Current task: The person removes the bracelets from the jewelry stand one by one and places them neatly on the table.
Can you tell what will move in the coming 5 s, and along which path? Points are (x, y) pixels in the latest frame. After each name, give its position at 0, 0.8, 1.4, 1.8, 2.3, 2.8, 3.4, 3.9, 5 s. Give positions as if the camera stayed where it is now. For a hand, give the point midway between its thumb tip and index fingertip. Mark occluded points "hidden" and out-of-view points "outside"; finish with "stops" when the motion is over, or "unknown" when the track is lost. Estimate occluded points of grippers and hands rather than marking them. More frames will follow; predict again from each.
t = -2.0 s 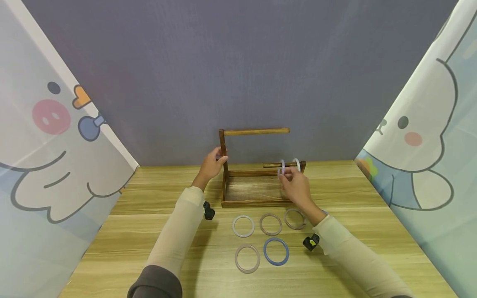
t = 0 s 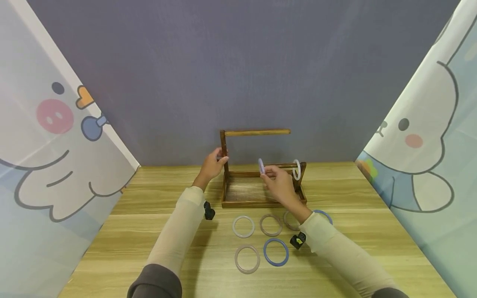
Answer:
lavender bangle bracelet: (262, 168) (265, 179) (275, 187) (283, 196) (288, 210) (294, 220) (301, 235) (301, 242) (303, 247)
right hand: (261, 175) (265, 188) (275, 199) (282, 208) (288, 222) (296, 234) (305, 251) (306, 259) (311, 270)

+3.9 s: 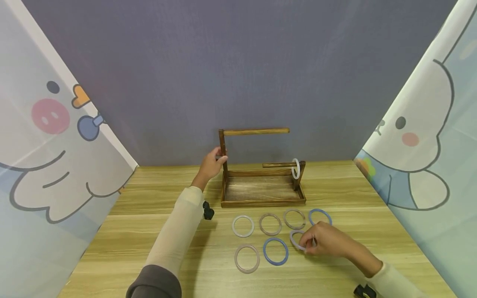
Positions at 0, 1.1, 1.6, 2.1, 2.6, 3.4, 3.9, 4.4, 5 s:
right hand: (306, 258) (311, 268) (305, 258) (299, 225) (304, 196) (303, 175) (300, 171) (299, 171) (296, 169)

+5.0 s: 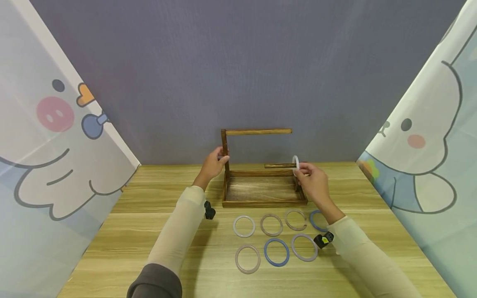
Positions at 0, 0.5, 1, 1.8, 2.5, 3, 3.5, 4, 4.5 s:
white bangle bracelet: (296, 166) (292, 165) (288, 166) (278, 166) (272, 168) (269, 168) (264, 171) (268, 177) (277, 182)
right hand: (298, 170) (293, 170) (289, 170) (278, 171) (272, 175) (270, 176) (264, 179) (269, 185) (277, 191)

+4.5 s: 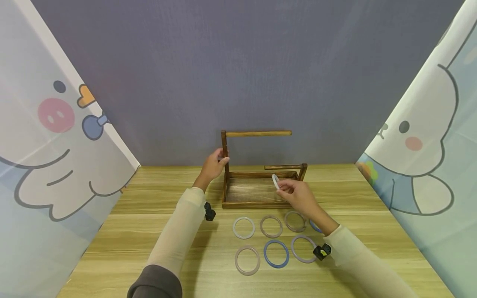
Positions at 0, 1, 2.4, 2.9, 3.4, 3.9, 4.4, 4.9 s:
white bangle bracelet: (277, 183) (289, 188) (306, 203) (312, 215) (318, 227) (324, 241) (327, 248) (327, 246)
right hand: (277, 192) (290, 198) (307, 213) (313, 228) (323, 244) (331, 260) (334, 267) (337, 267)

